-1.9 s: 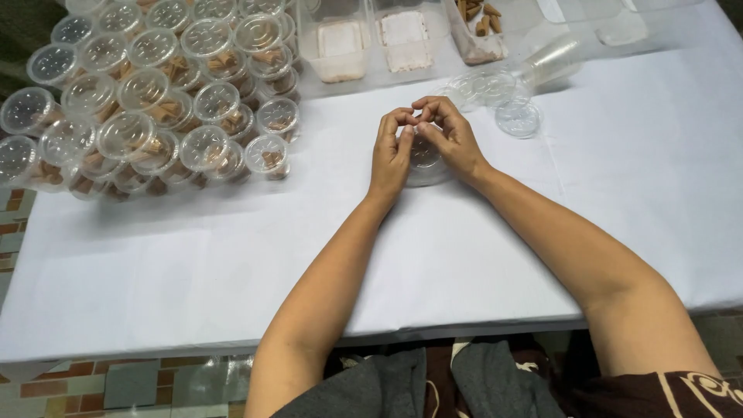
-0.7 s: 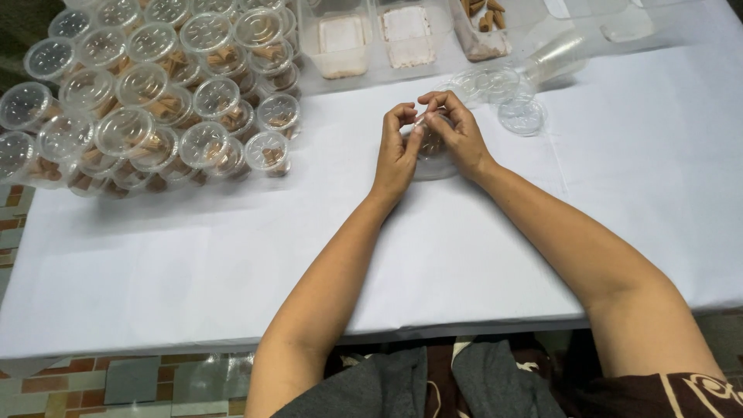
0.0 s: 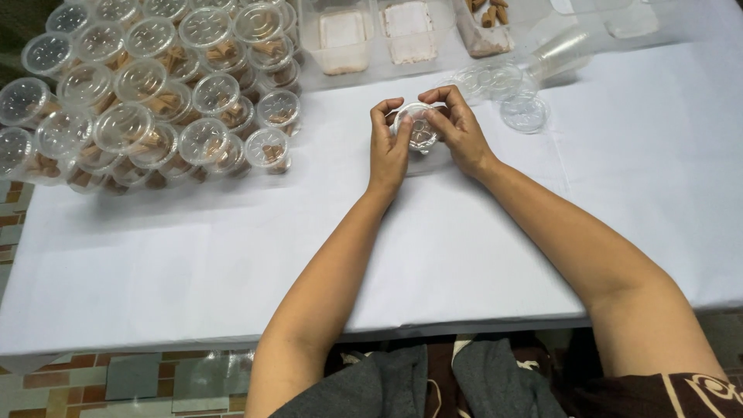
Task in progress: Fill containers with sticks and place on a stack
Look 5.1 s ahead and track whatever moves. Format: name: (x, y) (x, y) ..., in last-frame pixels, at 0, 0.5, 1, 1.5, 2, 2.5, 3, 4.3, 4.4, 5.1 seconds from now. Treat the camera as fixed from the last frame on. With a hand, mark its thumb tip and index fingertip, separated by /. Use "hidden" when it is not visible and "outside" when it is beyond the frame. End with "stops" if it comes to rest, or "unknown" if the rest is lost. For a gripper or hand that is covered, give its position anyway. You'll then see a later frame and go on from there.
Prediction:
right hand: (428, 110)/(428, 102) (415, 124)/(418, 103) (416, 123)/(417, 104) (415, 124)/(416, 104) (414, 122)/(415, 104) (415, 121)/(414, 104) (414, 124)/(412, 108) stops

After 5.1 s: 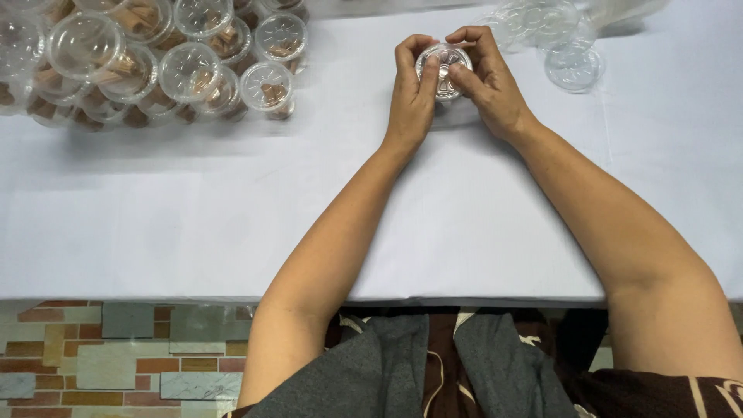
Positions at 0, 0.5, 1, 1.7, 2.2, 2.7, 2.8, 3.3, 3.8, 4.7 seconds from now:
lidded clear cup of incense cones: (443, 74) (455, 75) (451, 77) (295, 36) (249, 45) (254, 41) stops
clear plastic cup: hidden hidden hidden hidden hidden hidden hidden hidden (593, 15) (484, 32)
stack of empty clear cups: (627, 7) (627, 7) (627, 7) (627, 7) (627, 7) (627, 7) (627, 7) (627, 7) outside (633, 9)
left hand: (431, 57)/(431, 43) (439, 61)/(440, 37) (439, 65)/(422, 38) (283, 55)/(276, 39) (234, 74)/(231, 55) (274, 69)/(243, 62) (325, 66)/(276, 50) (463, 110)/(479, 79) (581, 62)/outside (507, 32)/outside
right hand: (451, 67)/(451, 42) (461, 55)/(461, 43) (454, 56)/(457, 43) (324, 43)/(323, 19) (290, 35)/(281, 28) (315, 41)/(303, 29) (350, 42)/(339, 26) outside outside outside

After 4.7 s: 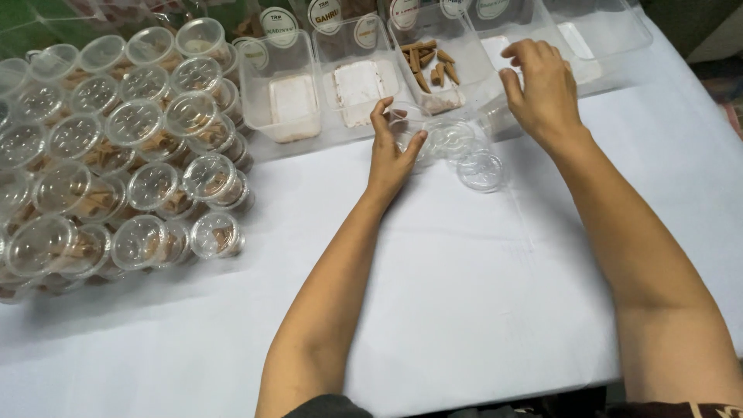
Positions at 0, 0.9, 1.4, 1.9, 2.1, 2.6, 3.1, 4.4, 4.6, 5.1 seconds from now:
brown incense cone: hidden hidden (400, 115) (410, 137) stops
brown incense cone: hidden hidden hidden hidden hidden (435, 90) (429, 82) (414, 117) (408, 126) (411, 129)
left hand: (423, 132)/(392, 100) (421, 137)/(392, 105) (431, 141)/(398, 103) (436, 144)/(400, 103) (437, 147)/(402, 102) (433, 143)/(403, 103) (432, 147)/(400, 107) (434, 148)/(404, 95) (432, 144)/(402, 95) (429, 144)/(402, 97)
right hand: (507, 70)/(506, 57) (431, 76)/(426, 74) (416, 115)/(414, 111) (423, 60)/(443, 74) (419, 69)/(434, 101) (436, 75)/(443, 80) (439, 87)/(430, 93) (422, 125)/(418, 122) (422, 121)/(407, 116) (456, 79)/(446, 72)

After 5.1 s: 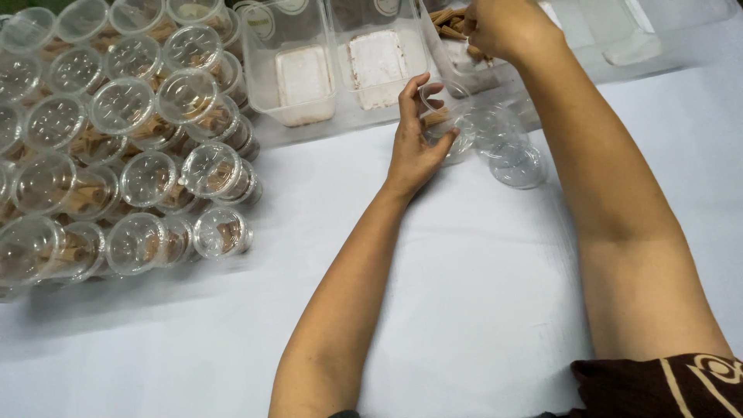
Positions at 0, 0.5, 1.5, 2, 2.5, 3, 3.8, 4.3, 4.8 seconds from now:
clear plastic cup: (441, 110) (440, 108) (439, 108) (440, 105) (433, 106) (376, 129) (412, 162) (417, 162) (409, 159)
brown incense cone: hidden (463, 30) (443, 111) (445, 109) (440, 105) hidden hidden hidden hidden
brown incense cone: hidden hidden hidden (464, 45) (424, 100) hidden hidden hidden hidden
left hand: (455, 131)/(429, 78) (458, 129)/(425, 81) (451, 128)/(430, 81) (456, 128)/(427, 78) (454, 119)/(417, 76) (402, 128)/(349, 106) (433, 179)/(389, 132) (432, 180)/(412, 142) (405, 166)/(393, 144)
right hand: (485, 55)/(475, 47) (468, 46)/(469, 44) (479, 43)/(480, 34) (458, 36)/(454, 37) (486, 80)/(477, 83) (445, 127)/(430, 126) (427, 146)/(419, 119) (428, 144)/(421, 116) (429, 133)/(419, 120)

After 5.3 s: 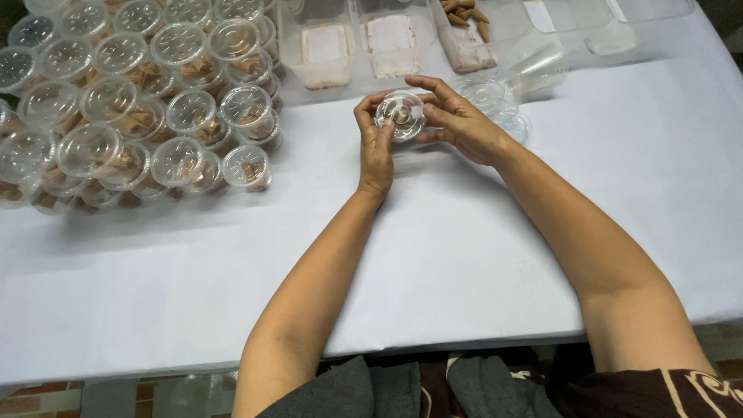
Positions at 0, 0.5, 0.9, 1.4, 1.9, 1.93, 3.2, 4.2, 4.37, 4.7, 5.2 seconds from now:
clear plastic cup: (401, 121) (400, 118) (402, 136) (406, 137) (406, 137) (406, 137) (407, 115) (315, 103) (273, 95) (201, 97) (175, 108)
clear round plastic lid: (401, 115) (400, 111) (402, 131) (406, 133) (406, 132) (406, 132) (407, 107) (312, 94) (270, 86) (195, 86) (167, 101)
left hand: (388, 121)/(383, 99) (384, 113)/(371, 96) (385, 113)/(402, 105) (387, 112)/(398, 112) (387, 115)/(401, 109) (386, 115)/(397, 106) (390, 114)/(383, 95) (344, 113)/(297, 82) (305, 121)/(254, 85) (241, 136)/(182, 102) (225, 145)/(162, 122)
right hand: (424, 107)/(407, 80) (413, 108)/(408, 80) (413, 115)/(403, 91) (415, 116)/(405, 94) (420, 111)/(416, 98) (421, 110)/(417, 97) (430, 95)/(417, 79) (341, 112)/(340, 82) (300, 107)/(300, 79) (235, 102)/(232, 82) (211, 111)/(208, 96)

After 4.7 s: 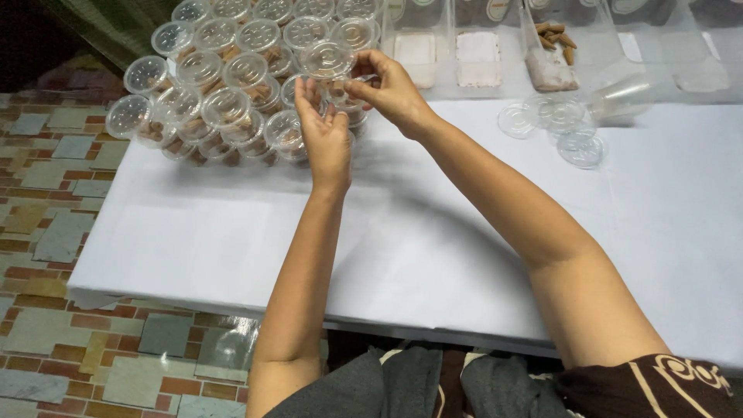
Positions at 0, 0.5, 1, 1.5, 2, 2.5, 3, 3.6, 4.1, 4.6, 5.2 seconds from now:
clear plastic cup: (329, 72) (298, 81) (296, 82) (300, 71) stops
clear round plastic lid: (327, 62) (294, 73) (292, 75) (298, 65) stops
stack of empty clear cups: (619, 99) (619, 99) (619, 99) (619, 99) (612, 104) (587, 87) (651, 108) (679, 84) stops
clear plastic cup: hidden hidden hidden hidden hidden (554, 102) (490, 106) (507, 105) (517, 111) stops
left hand: (340, 116)/(298, 79) (323, 123)/(274, 94) (327, 125)/(271, 102) (449, 161)/(437, 111) (548, 143)/(549, 94) (546, 124)/(552, 70) (507, 111)/(479, 85) (520, 115)/(501, 83) (526, 123)/(509, 87) (530, 120)/(511, 84) (538, 121)/(514, 77)
right hand: (346, 84)/(346, 66) (317, 91)/(316, 78) (322, 92)/(317, 75) (544, 74)/(533, 67) (618, 100)/(642, 83) (581, 91)/(600, 71) (661, 106)/(650, 87) (630, 80)/(637, 60) (546, 54)/(543, 46) (529, 53)/(544, 52) (527, 92)/(529, 90)

